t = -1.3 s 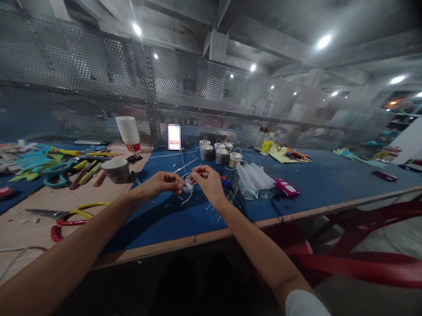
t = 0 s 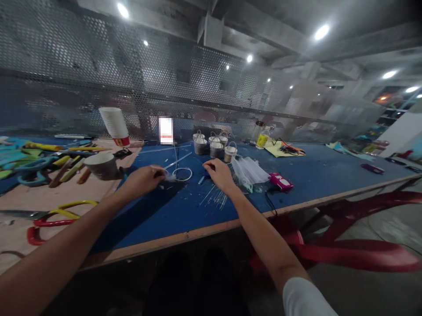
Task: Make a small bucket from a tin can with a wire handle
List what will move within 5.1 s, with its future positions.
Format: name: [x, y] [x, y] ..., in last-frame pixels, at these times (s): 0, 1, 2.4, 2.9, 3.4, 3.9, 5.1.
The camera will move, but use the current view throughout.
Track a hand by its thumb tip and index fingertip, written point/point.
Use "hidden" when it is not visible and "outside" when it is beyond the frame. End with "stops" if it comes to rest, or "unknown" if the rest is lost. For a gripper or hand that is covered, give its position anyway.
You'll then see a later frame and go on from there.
small clear plastic bag: [169, 179] [165, 177] [164, 178] [185, 181] stops
thin wire strand: [175, 160] [173, 155] [171, 159] [162, 151] [160, 149] [159, 149] [149, 149]
left hand: [164, 177]/[164, 178] [158, 171]/[158, 169] [168, 166]/[170, 165] [149, 151]/[150, 154] [149, 153]/[150, 151] [147, 152]/[149, 151] [141, 150]/[141, 152]
right hand: [206, 165]/[203, 166] [204, 192]/[203, 191] [168, 172]/[168, 172] [174, 159]/[172, 163] [173, 143]/[174, 142] [171, 145]/[177, 142] [158, 140]/[158, 144]

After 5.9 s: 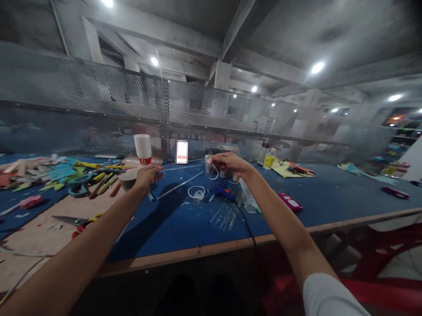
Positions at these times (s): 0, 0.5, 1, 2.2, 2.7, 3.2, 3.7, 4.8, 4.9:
thin wire strand: [187, 164] [197, 162] [195, 166] [191, 187] [187, 188] [183, 190] [186, 196] stops
right hand: [211, 157]/[211, 165] [241, 147]/[239, 153] [215, 166]/[216, 172] [216, 175]/[212, 172] [204, 183]/[205, 187] [217, 166]/[214, 170] [198, 175]/[197, 169] [198, 178]/[198, 180] [198, 177]/[198, 180]

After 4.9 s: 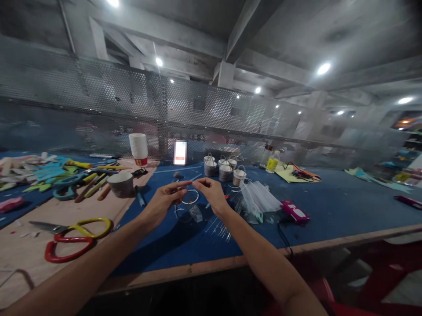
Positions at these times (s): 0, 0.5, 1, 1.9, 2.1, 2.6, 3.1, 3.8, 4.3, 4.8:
left hand: [189, 190]/[191, 182] [189, 192]/[191, 184] [190, 193]/[192, 186] [191, 190]/[188, 192] [188, 189]/[186, 191] [191, 194]/[189, 195] [189, 193]/[186, 194] [187, 192]/[185, 195] [188, 194]/[185, 196] [189, 197]/[186, 199]
right hand: [193, 183]/[194, 185] [194, 183]/[194, 184] [194, 183]/[195, 185] [191, 186]/[190, 189] [190, 187]/[189, 188] [189, 189]/[189, 189] [187, 192]/[187, 192] stops

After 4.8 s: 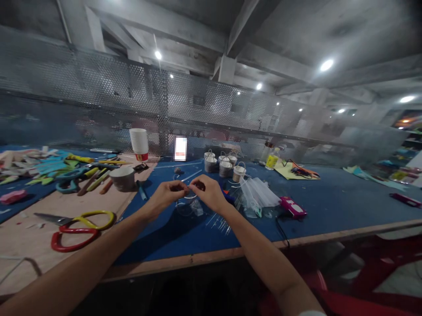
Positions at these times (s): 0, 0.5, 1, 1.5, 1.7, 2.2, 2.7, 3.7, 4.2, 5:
right hand: [190, 187]/[190, 187] [189, 188]/[189, 189] [188, 191]/[188, 192] [189, 189]/[189, 189] [189, 190]/[189, 191] [189, 186]/[190, 186] [189, 185]/[190, 186] [195, 179]/[195, 181] [195, 178]/[193, 180] [192, 180]/[191, 182]

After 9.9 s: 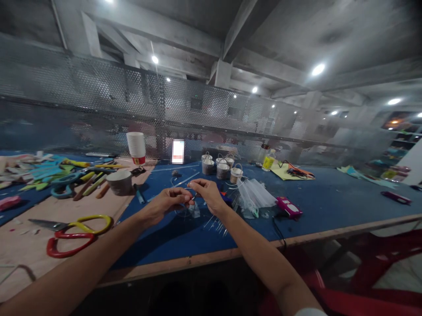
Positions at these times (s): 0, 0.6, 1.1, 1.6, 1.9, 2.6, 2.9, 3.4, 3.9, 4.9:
left hand: [191, 197]/[190, 199] [186, 189]/[188, 189] [186, 190]/[184, 193] [185, 189]/[183, 191] [189, 191]/[188, 196] [192, 195]/[191, 197] [190, 195]/[191, 195] [192, 197]/[192, 199] [190, 195]/[192, 197] [191, 194]/[190, 196]
right hand: [190, 184]/[189, 186] [186, 192]/[186, 196] [185, 192]/[186, 196] [184, 192]/[184, 195] [190, 184]/[188, 187] stops

